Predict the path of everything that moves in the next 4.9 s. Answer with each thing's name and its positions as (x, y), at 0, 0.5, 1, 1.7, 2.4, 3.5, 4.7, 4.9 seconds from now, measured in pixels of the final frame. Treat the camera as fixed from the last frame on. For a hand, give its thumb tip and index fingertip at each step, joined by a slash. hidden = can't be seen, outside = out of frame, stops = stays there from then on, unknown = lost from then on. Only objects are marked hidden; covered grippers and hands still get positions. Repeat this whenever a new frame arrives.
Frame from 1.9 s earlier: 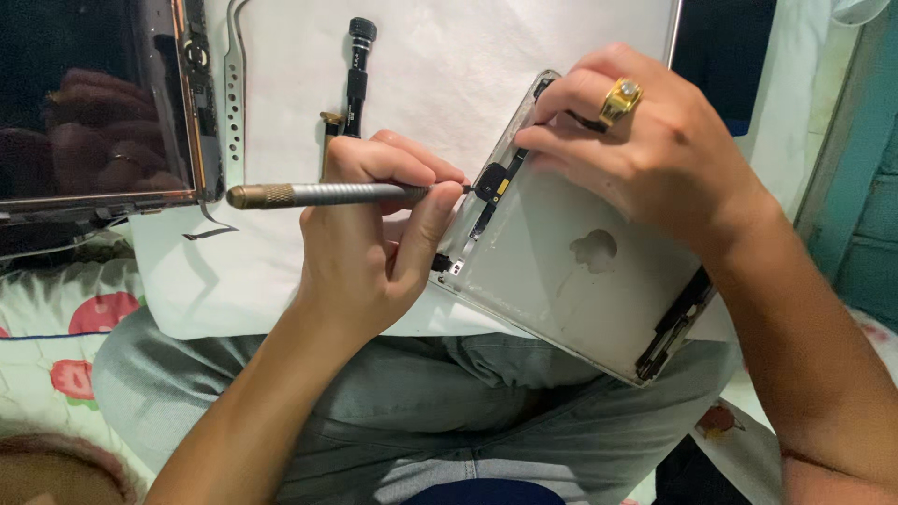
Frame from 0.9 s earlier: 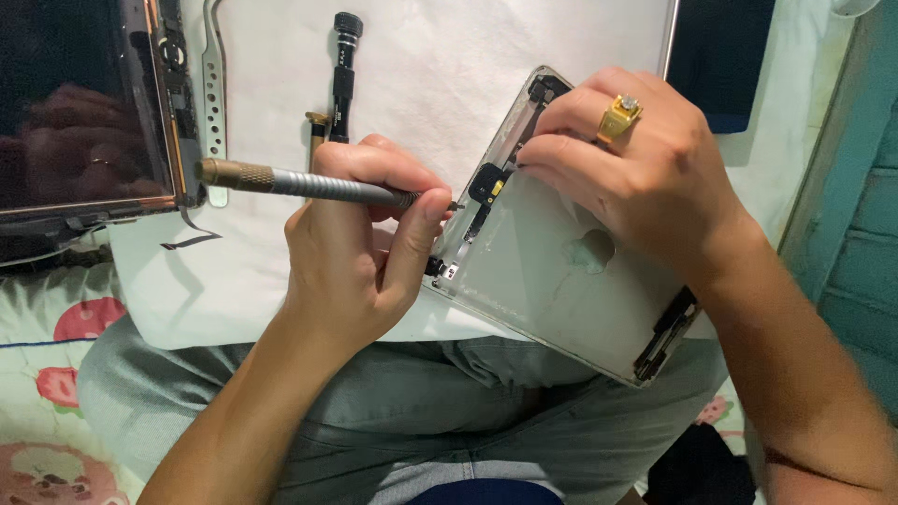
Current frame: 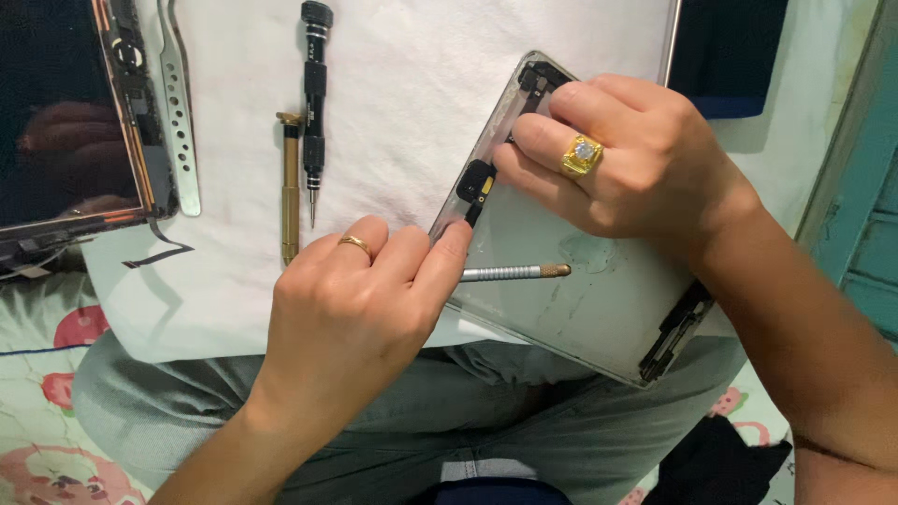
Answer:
silver craft knife with brass ends: (470, 275) (451, 250) (440, 223) (435, 225) (430, 220) (424, 212) (437, 253) (406, 233)
silver iPad rear housing: (592, 233) (593, 233) (593, 233) (592, 238) (584, 236) (580, 238) (568, 225) (568, 225)
black ribbon flex cable: (470, 217) (464, 214) (459, 204) (452, 206) hidden hidden hidden hidden
left hand: (414, 232)/(448, 244) (449, 218)/(441, 217) (435, 224)/(432, 203) (429, 225)/(426, 209) (424, 222)/(419, 204) (407, 207)/(409, 205) (425, 263)/(415, 264) (419, 246)/(416, 233)
right hand: (507, 137)/(525, 162) (497, 155)/(510, 164) (490, 136)/(534, 152) (474, 164)/(507, 154) (498, 168)/(493, 146) (508, 174)/(503, 159) (496, 206)/(505, 186) (498, 182)/(489, 149)

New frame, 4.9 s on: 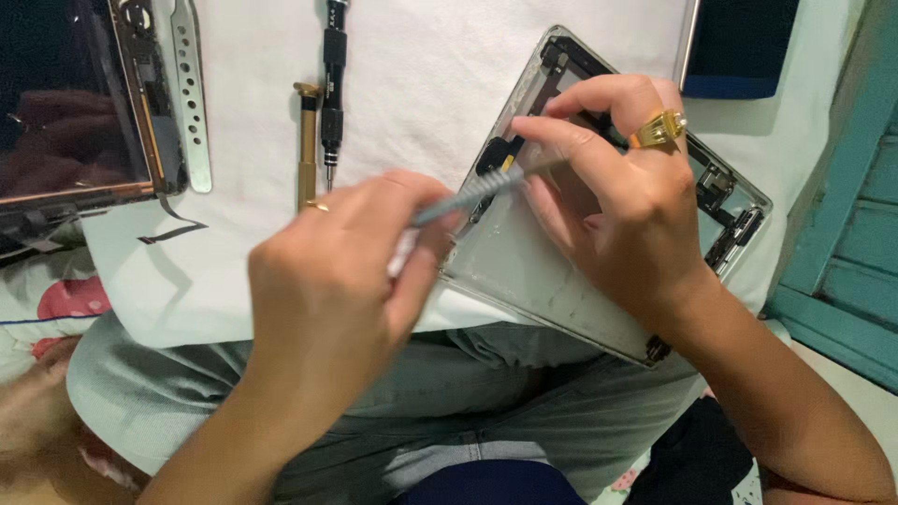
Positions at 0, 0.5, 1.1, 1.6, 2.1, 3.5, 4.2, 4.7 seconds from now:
silver craft knife with brass ends: (438, 210) (319, 170) (459, 168) (460, 167) (458, 164) (344, 131) (399, 208) (421, 232)
silver iPad rear housing: (600, 203) (600, 203) (595, 202) (594, 203) (592, 205) (628, 209) stops
left hand: (451, 223)/(447, 210) (367, 212)/(404, 189) (460, 212)/(429, 223) (459, 212)/(425, 229) (457, 208)/(423, 225) (467, 136)/(442, 132) (478, 175)/(446, 164) (493, 196)/(455, 187)
right hand: (527, 160)/(523, 125) (484, 180)/(515, 136) (492, 171)/(517, 143) (483, 170)/(514, 144) (486, 168)/(513, 143) (493, 174)/(516, 139) (492, 165)/(518, 141) (478, 170)/(518, 146)

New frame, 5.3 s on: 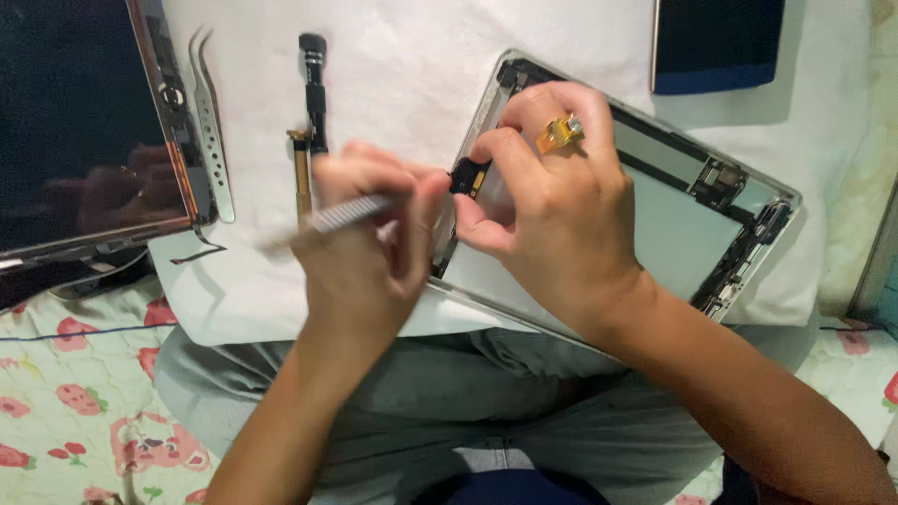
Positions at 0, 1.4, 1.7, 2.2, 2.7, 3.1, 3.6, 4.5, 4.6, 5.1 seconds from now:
silver craft knife with brass ends: (358, 212) (318, 126) (316, 108) (359, 61) (352, 67) (351, 70) (296, 71) (162, 157) (158, 157) (182, 156)
small black plastic bracket: (466, 175) (461, 176) (457, 178) (457, 178) (459, 177) (461, 182) (467, 174) (426, 22) (427, 19) outside
left hand: (434, 189)/(399, 187) (379, 131)/(341, 131) (385, 122)/(334, 112) (409, 95)/(380, 84) (410, 87)/(371, 93) (413, 94)/(370, 98) (373, 94)/(331, 92) (281, 161)/(204, 156) (282, 163)/(211, 158) (299, 170)/(223, 160)
right hand: (467, 192)/(485, 167) (468, 188)/(485, 164) (466, 194)/(482, 166) (467, 197)/(482, 162) (467, 204)/(485, 163) (472, 203)/(490, 167) (476, 195)/(488, 158) (441, 59)/(444, 2) (447, 47)/outside outside

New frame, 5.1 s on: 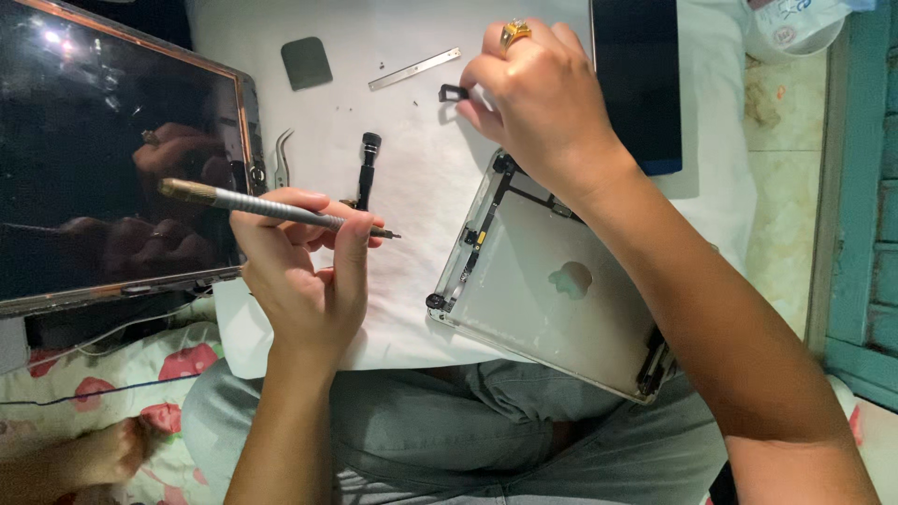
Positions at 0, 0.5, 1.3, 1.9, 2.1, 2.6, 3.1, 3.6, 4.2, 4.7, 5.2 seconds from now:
silver craft knife with brass ends: (288, 212) (312, 208) (326, 207) (328, 206) (337, 198) (426, 223) (462, 224) (565, 378) (500, 388) (435, 364) (380, 299)
silver iPad rear housing: (574, 271) (574, 271) (574, 271) (574, 271) (574, 271) (574, 267) (575, 269) (574, 266) (537, 309) (529, 313) (526, 312)
left hand: (360, 223)/(313, 215) (379, 220)/(355, 208) (385, 220)/(362, 208) (386, 224)/(365, 210) (389, 225)/(367, 213) (415, 250)/(427, 240) (469, 229)/(458, 233) (530, 344)/(523, 352) (479, 364)/(468, 378) (455, 385)/(423, 357) (420, 290)/(446, 282)
right hand: (465, 112)/(479, 95) (471, 204)/(475, 192) (484, 246)/(481, 228) (490, 239)/(487, 215) (498, 203)/(489, 195) (480, 200)/(494, 205) (483, 225)/(485, 223) (483, 202)/(485, 216) (488, 213)/(509, 213) (499, 203)/(514, 207) (501, 202)/(512, 207)

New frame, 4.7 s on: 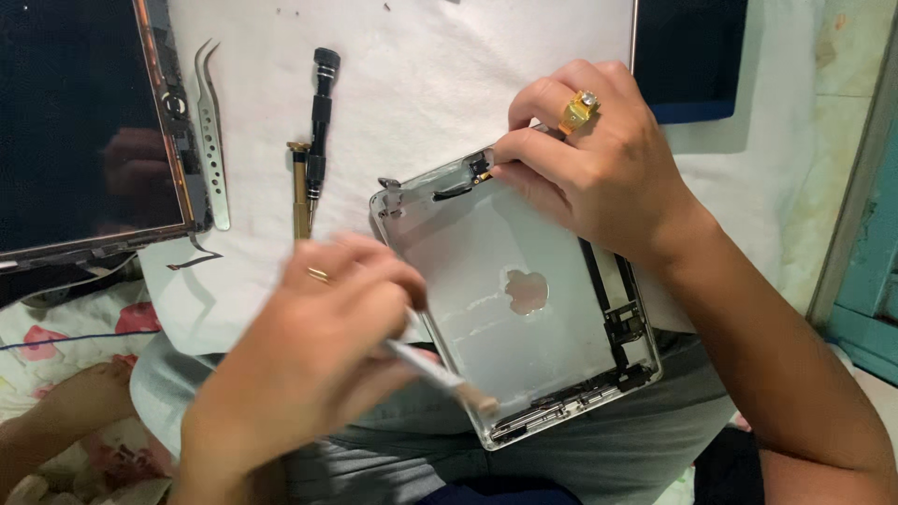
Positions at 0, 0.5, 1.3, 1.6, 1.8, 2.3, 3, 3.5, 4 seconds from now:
silver craft knife with brass ends: (404, 352) (320, 287) (464, 194) (485, 182) (494, 174) (369, 329) (435, 275) (437, 268) (418, 282)
left hand: (429, 375)/(390, 345) (368, 283)/(416, 258) (391, 165)/(413, 210) (408, 136)/(428, 194) (402, 124)/(433, 184) (442, 283)/(431, 270) (441, 259)/(443, 274) (444, 262)/(437, 281) (436, 273)/(452, 271)
right hand: (493, 151)/(511, 158) (495, 149)/(509, 157) (510, 138)/(526, 159) (501, 148)/(510, 160) (511, 138)/(514, 162) (497, 146)/(514, 162) stops

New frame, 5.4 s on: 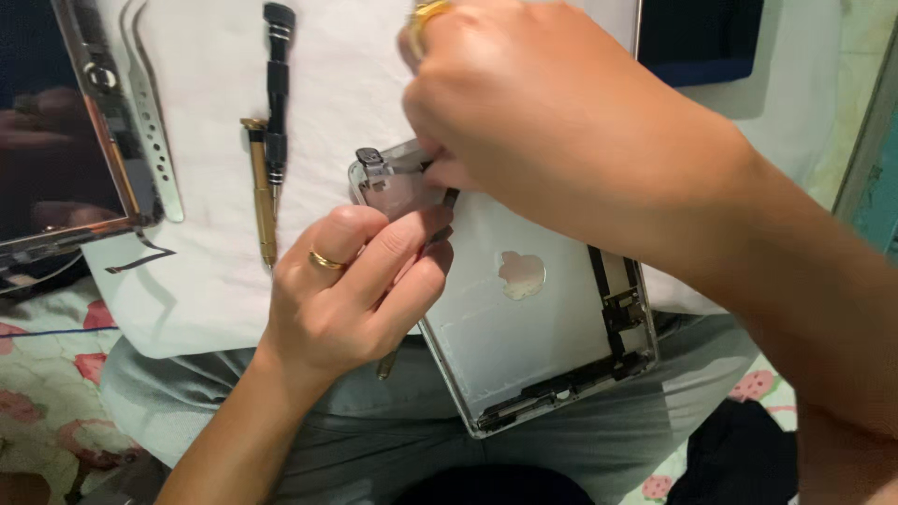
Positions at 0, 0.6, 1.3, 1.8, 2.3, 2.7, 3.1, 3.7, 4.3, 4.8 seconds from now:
silver craft knife with brass ends: (418, 288) (417, 263) (407, 265) (399, 272) (411, 258) (422, 258) (283, 150) (345, 19) (357, 3) (482, 187)
black ribbon flex cable: (418, 163) (452, 109) (504, 147) (513, 130) (515, 129) (510, 141) (483, 175) (480, 183) (477, 183) (522, 161)
left hand: (395, 229)/(394, 295) (394, 225)/(419, 266) (406, 219)/(419, 251) (413, 246)/(417, 253) (410, 225)/(426, 250) (434, 238)/(433, 249) (386, 158)/(316, 135) (418, 60)/(364, 22) (394, 24)/outside (466, 216)/(505, 149)
right hand: (474, 159)/(520, 160) (453, 141)/(491, 151) (523, 140)/(524, 144) (550, 122)/(535, 124) (547, 121)/(542, 127) (543, 138)/(540, 146) (496, 197)/(507, 204) (509, 204)/(495, 222) (511, 203)/(491, 212) (626, 147)/(619, 159)

